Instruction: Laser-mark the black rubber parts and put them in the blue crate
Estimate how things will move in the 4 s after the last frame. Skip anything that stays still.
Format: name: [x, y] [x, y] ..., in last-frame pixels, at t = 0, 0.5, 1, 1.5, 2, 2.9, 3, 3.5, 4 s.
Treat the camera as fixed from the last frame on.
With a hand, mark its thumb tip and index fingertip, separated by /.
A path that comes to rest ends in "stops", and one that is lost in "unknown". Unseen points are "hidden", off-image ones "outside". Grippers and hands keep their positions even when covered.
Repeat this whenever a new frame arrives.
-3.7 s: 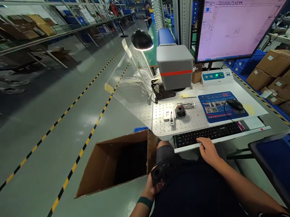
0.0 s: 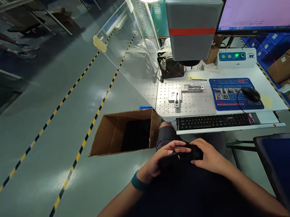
black rubber part: [193, 153] [200, 115] [184, 93] stops
black rubber part: [169, 164] [163, 146] [158, 148] [159, 147] stops
left hand: [172, 150]/[183, 144] [164, 142]/[171, 142] [159, 141]/[167, 143] [159, 141]/[168, 143] [160, 140]/[168, 142] stops
right hand: [193, 163]/[189, 145] [196, 121]/[202, 108] [182, 97]/[188, 88] [183, 97]/[192, 86] [185, 98]/[190, 92] [198, 123]/[197, 116] [200, 127]/[198, 120] [200, 131]/[195, 124] [198, 120]/[196, 113]

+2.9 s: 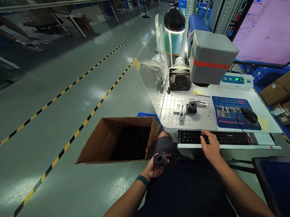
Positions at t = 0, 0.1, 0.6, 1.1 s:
right hand: [203, 138]/[202, 131] [204, 142]/[202, 135] [203, 147]/[199, 139] [203, 135]/[201, 128]

